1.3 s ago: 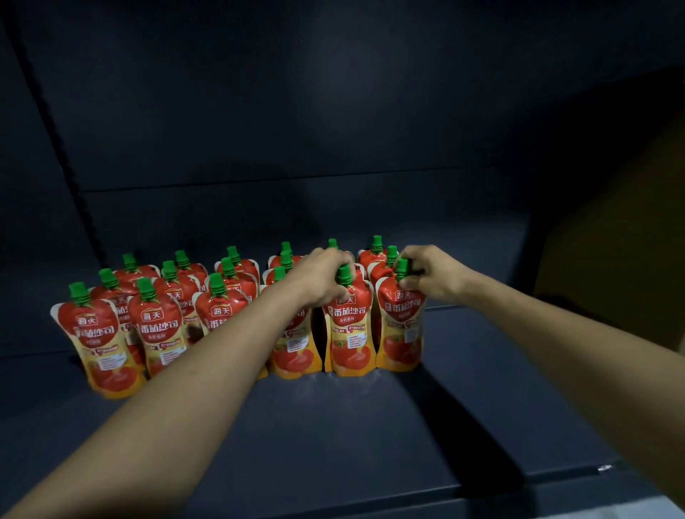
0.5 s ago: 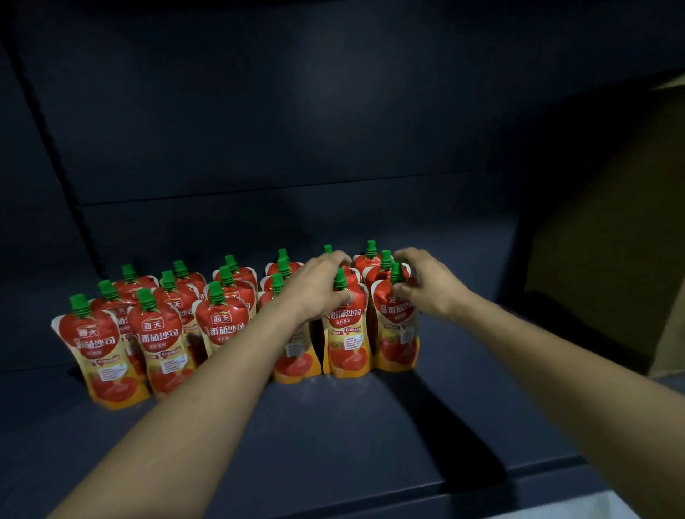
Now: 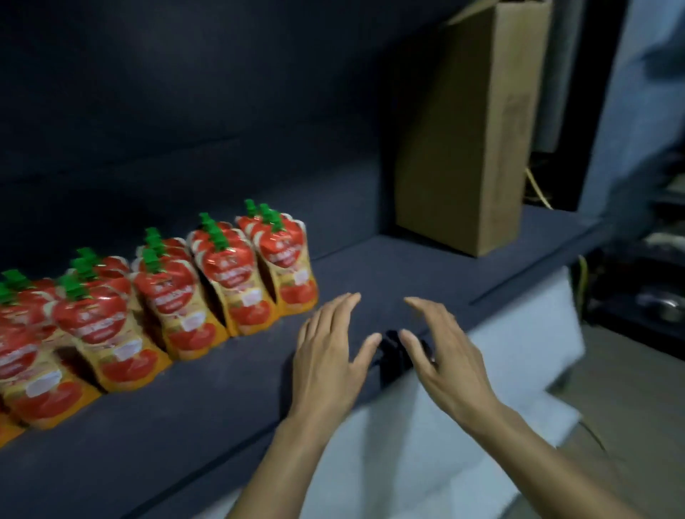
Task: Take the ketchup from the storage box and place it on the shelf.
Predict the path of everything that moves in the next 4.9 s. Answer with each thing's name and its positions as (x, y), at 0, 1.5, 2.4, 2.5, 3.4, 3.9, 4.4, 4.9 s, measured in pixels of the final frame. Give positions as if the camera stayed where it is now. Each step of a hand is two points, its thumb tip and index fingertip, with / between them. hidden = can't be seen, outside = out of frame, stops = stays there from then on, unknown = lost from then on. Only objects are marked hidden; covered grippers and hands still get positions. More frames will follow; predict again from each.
left hand: (377, 332)/(357, 294) outside outside outside outside outside outside outside
right hand: (404, 330)/(405, 298) outside outside outside outside (278, 482)/(296, 448) outside outside

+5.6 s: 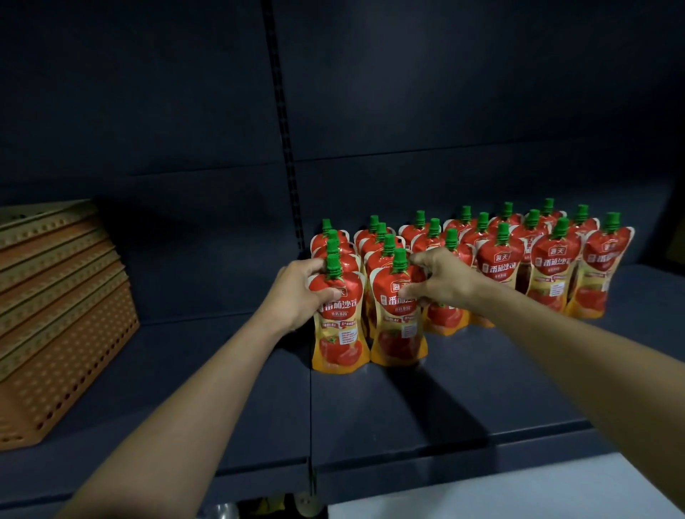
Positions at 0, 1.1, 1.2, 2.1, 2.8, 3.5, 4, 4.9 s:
left hand: (343, 292)/(341, 270) (354, 295)/(335, 256) (355, 297)/(328, 247) outside unknown
right hand: (401, 292)/(405, 258) (410, 285)/(412, 254) (420, 292)/(429, 251) outside unknown

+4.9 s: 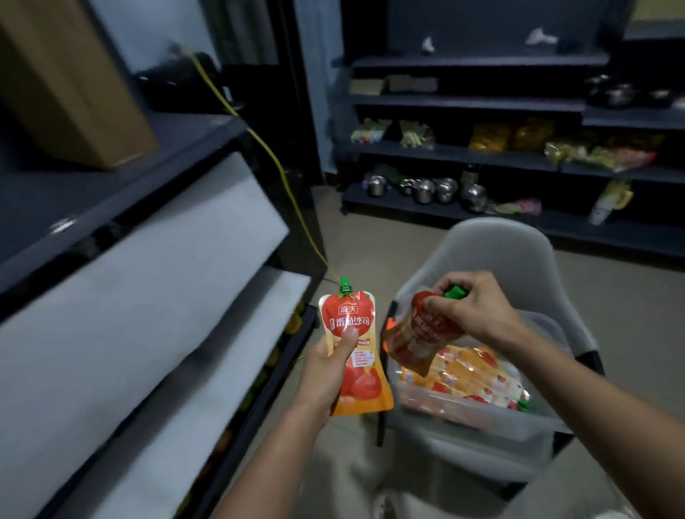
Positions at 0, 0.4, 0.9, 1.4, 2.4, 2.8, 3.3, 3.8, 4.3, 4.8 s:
red ketchup pouch with green cap: (354, 351) (111, 405) outside outside outside outside outside stops
red ketchup pouch with green cap: (421, 332) (189, 332) outside outside outside outside outside stops
left hand: (358, 330)/(363, 334) (97, 373)/(97, 372) outside outside outside outside outside (22, 335)/outside (397, 342)/(388, 311) (447, 350)/(442, 338)
right hand: (427, 303)/(435, 305) (168, 282)/(181, 283) outside outside outside outside outside (70, 329)/(72, 279) (447, 351)/(445, 343) (515, 393)/(518, 391)

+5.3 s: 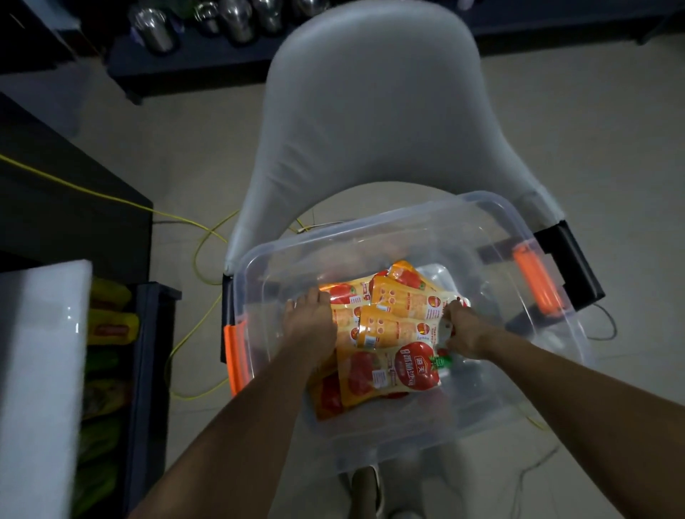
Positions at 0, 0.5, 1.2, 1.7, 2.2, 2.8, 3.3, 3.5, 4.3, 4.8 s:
red ketchup pouch with green cap: (398, 329) (398, 332) (430, 324) hidden hidden hidden hidden hidden hidden hidden
red ketchup pouch with green cap: (337, 330) (329, 341) (329, 324) outside hidden hidden hidden hidden hidden hidden
left hand: (332, 321)/(324, 291) (341, 338)/(324, 316) (318, 311)/(317, 314) outside unknown
right hand: (445, 347)/(445, 319) (441, 343)/(440, 339) (484, 295)/(480, 297) unknown

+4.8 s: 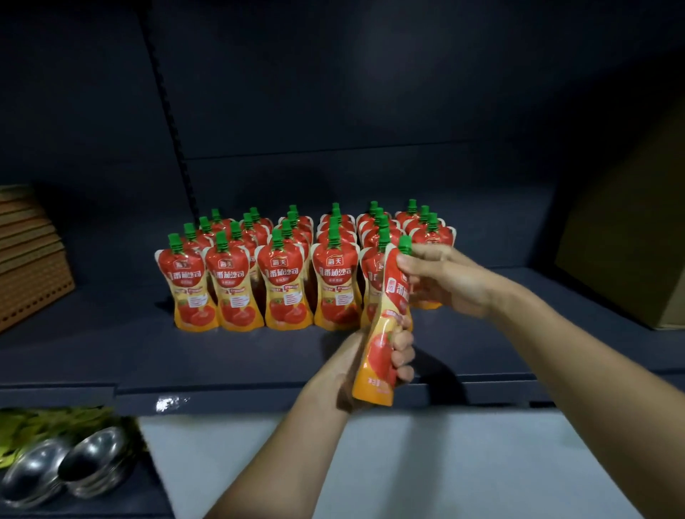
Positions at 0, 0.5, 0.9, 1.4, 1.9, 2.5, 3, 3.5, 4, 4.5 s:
red ketchup pouch with green cap: (374, 282) (390, 288) (393, 286) stops
red ketchup pouch with green cap: (386, 326) (461, 292) (454, 283) (447, 282) stops
left hand: (415, 320)/(414, 326) (393, 247)/(390, 206) (400, 251)/(405, 242) (401, 247)/(405, 238) (411, 259)/(409, 211) outside unknown
right hand: (393, 262)/(386, 266) (455, 256)/(453, 249) (448, 247)/(448, 239) (440, 244)/(440, 238) (466, 268)/(484, 230) outside unknown

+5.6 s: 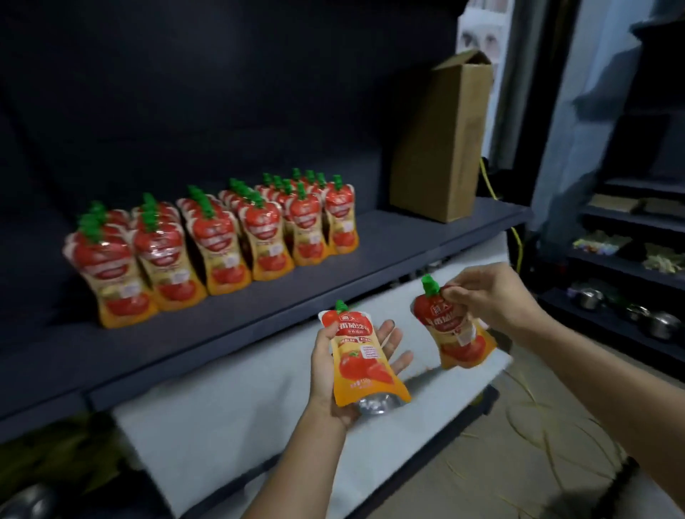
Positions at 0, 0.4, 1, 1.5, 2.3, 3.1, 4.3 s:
red ketchup pouch with green cap: (360, 358) (246, 338) (87, 296) (83, 293) (90, 292) (118, 296) hidden
red ketchup pouch with green cap: (452, 330) (320, 293) (156, 275) (148, 273) (153, 274) (182, 278) hidden
left hand: (351, 322)/(383, 322) (251, 303)/(256, 309) (102, 268)/(99, 264) (103, 271)/(99, 255) (107, 275)/(74, 255) (321, 401)/(303, 364) outside
right hand: (443, 292)/(449, 297) (315, 254)/(317, 258) (171, 237)/(172, 242) (172, 247)/(171, 254) (176, 269)/(186, 248) (372, 407)/(367, 371) outside

